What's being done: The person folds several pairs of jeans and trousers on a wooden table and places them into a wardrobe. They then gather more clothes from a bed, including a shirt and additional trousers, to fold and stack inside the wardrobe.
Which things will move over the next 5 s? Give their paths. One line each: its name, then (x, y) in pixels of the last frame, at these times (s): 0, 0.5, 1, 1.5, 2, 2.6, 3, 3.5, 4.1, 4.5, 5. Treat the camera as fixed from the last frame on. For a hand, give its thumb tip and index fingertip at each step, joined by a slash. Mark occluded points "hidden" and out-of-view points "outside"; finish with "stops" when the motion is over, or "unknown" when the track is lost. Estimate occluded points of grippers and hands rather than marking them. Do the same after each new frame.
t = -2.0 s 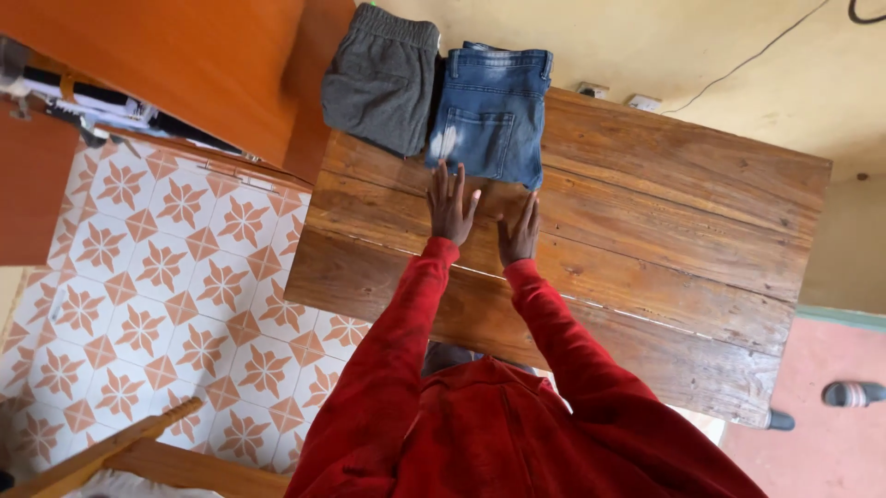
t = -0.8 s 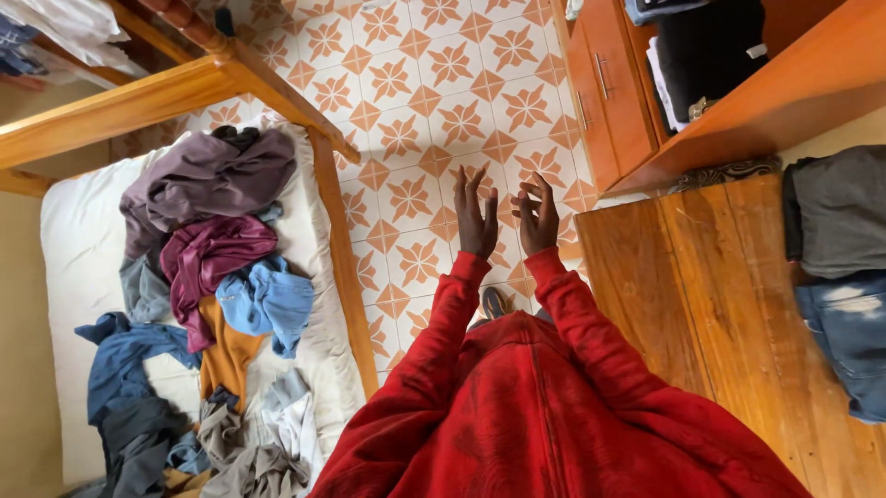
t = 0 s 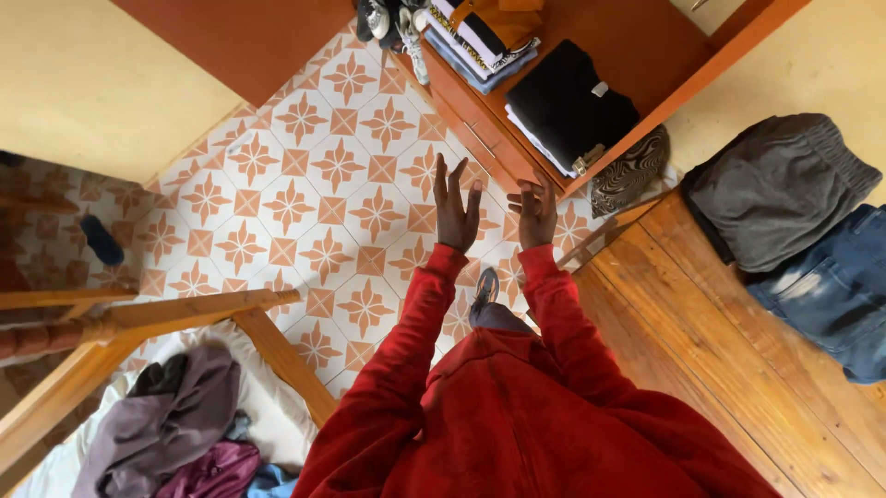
stack of folded shirts with black top: (570, 108) (570, 108) (570, 108) (570, 108) (586, 108) (657, 63) (688, 20) (679, 34) stops
stack of folded shirts with orange polo on top: (485, 33) (485, 33) (485, 33) (485, 33) (485, 33) (485, 33) (485, 33) (485, 33) (485, 33) (520, 23) (507, 24)
left hand: (477, 182)/(464, 157) (492, 107)/(485, 85) (459, 77)/(463, 58) (514, 101)/(496, 104) (549, 99)/(539, 109) (618, 56)/(615, 63) (662, 6)/outside (569, 67)/(587, 90) (479, 83)/(483, 87) outside outside/(452, 20)
right hand: (527, 185)/(537, 169) (540, 133)/(546, 123) (502, 130)/(509, 122) (528, 144)/(541, 161) (572, 155)/(572, 165) (647, 93)/(634, 97) (677, 51)/(658, 62) (620, 95)/(614, 102) (518, 121)/(513, 134) (506, 50)/(509, 80) (495, 43)/(495, 62)

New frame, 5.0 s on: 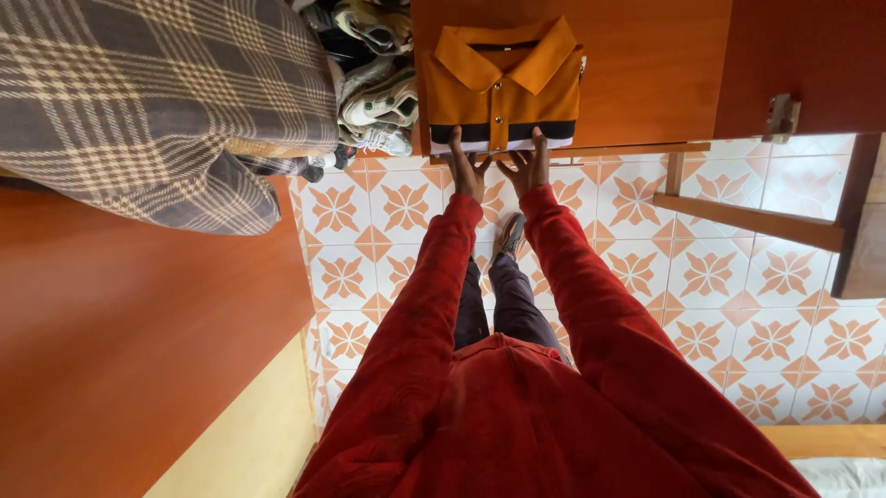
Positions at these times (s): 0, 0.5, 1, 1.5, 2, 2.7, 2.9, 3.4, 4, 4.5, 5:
stack of folded shirts with orange polo on top: (504, 86) (499, 44) outside outside outside outside stops
left hand: (455, 133)/(446, 140) (449, 93)/(434, 104) outside outside outside (488, 89)/(491, 103) (494, 119)/(491, 113) (601, 219)/(610, 213) (805, 214)/(801, 195) outside outside
right hand: (539, 131)/(530, 130) (536, 94)/(532, 95) (519, 3)/(520, 10) outside outside (524, 95)/(528, 96) (543, 135)/(536, 133) (698, 277)/(681, 252) (839, 295)/(835, 270) outside outside

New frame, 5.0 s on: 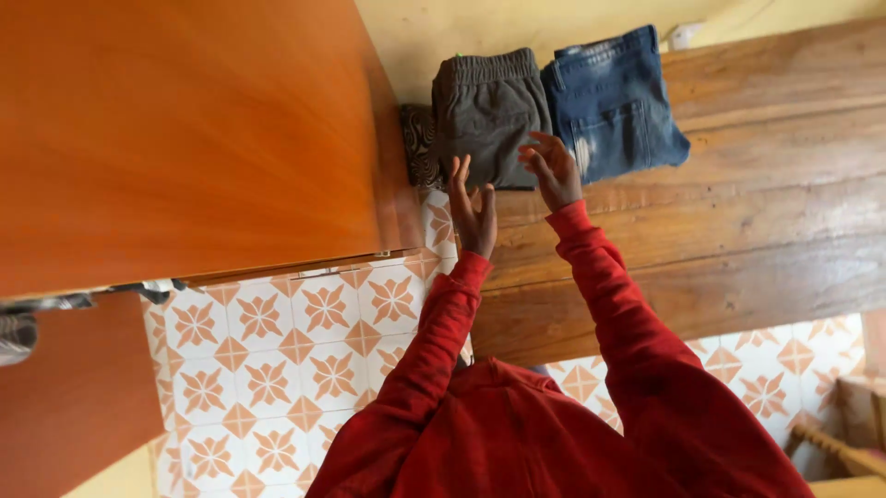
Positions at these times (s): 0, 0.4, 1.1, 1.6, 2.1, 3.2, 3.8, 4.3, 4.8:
folded dark grey trousers: (491, 118) (496, 120) (490, 134) (516, 194) (540, 251) (540, 263) (480, 302) (284, 319) (197, 251)
left hand: (488, 186)/(465, 158) (527, 165)/(493, 140) (510, 179)/(485, 152) (500, 226)/(495, 235) (529, 207)/(511, 193) (519, 262)/(461, 234) (441, 307)/(406, 267) (235, 327)/(214, 303) (159, 264)/(145, 255)
right hand: (532, 151)/(531, 134) (491, 77)/(503, 34) (471, 105)/(479, 71) (494, 185)/(487, 142) (558, 213)/(560, 191) (596, 253)/(593, 251) (529, 306)/(519, 301) (328, 314)/(332, 315) (221, 245)/(245, 237)

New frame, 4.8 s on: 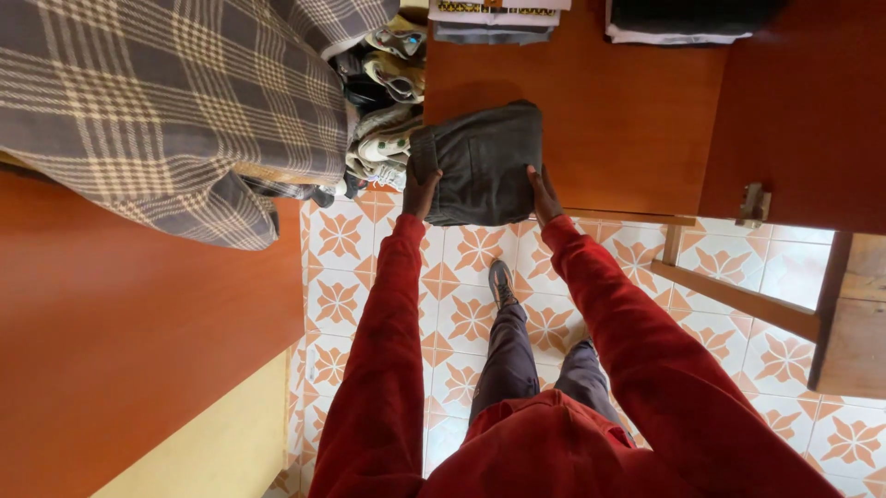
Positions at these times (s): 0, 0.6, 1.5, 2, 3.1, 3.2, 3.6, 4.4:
folded dark grey trousers: (478, 165) (467, 145) (463, 158) stops
left hand: (439, 171)/(410, 154) (435, 141)/(407, 137) (706, 331)/(702, 301) outside outside outside outside outside
right hand: (534, 166)/(535, 160) (500, 176)/(516, 163) (719, 328)/(713, 298) outside outside outside outside outside

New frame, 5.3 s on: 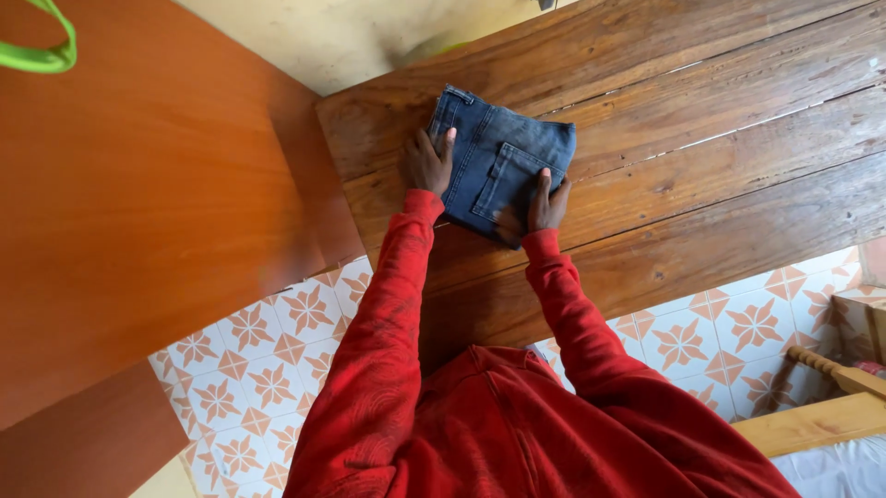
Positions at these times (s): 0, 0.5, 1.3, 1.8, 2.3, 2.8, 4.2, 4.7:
folded blue jeans: (498, 166) (466, 229) (260, 393) (183, 354) (198, 277) (220, 256) (254, 240) (254, 240)
left hand: (453, 132)/(422, 131) (413, 222)/(387, 229) (202, 420)/(211, 402) (125, 379)/(139, 364) (155, 291)/(164, 282) (199, 270)/(193, 258) (136, 403)/(148, 374) outside/(260, 480)
right hand: (548, 170)/(558, 166) (525, 230)/(524, 221) (293, 393)/(304, 359) (216, 345)/(231, 316) (228, 274)/(249, 258) (252, 270)/(265, 248) (194, 397)/(203, 377) outside

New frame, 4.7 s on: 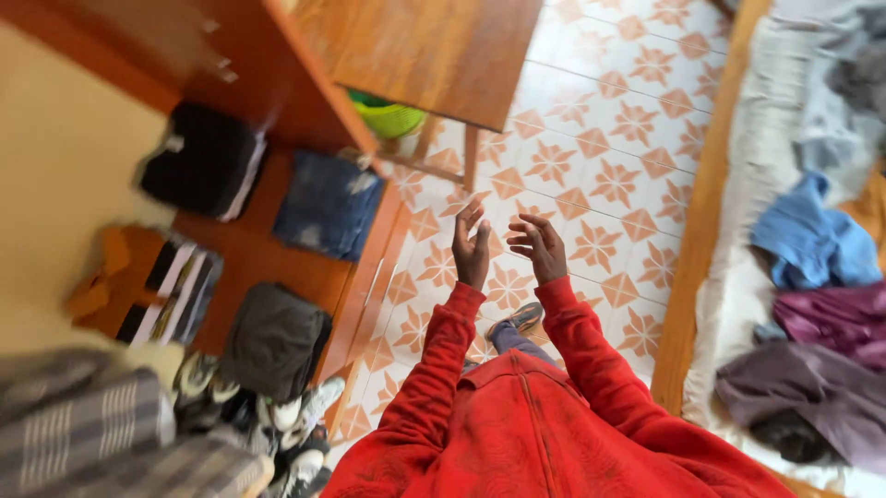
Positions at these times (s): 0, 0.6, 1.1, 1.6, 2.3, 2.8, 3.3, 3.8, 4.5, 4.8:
grey-beige garment with elastic waistband: hidden hidden hidden hidden (866, 66) (866, 66) outside (864, 97) outside outside
left hand: (487, 220)/(477, 201) (692, 171)/(702, 149) (765, 109)/(775, 103) (832, 45)/(843, 42) outside outside outside outside outside outside
right hand: (531, 224)/(523, 214) (765, 230)/(760, 219) (829, 179)/(821, 175) outside/(877, 122) outside outside outside outside outside outside

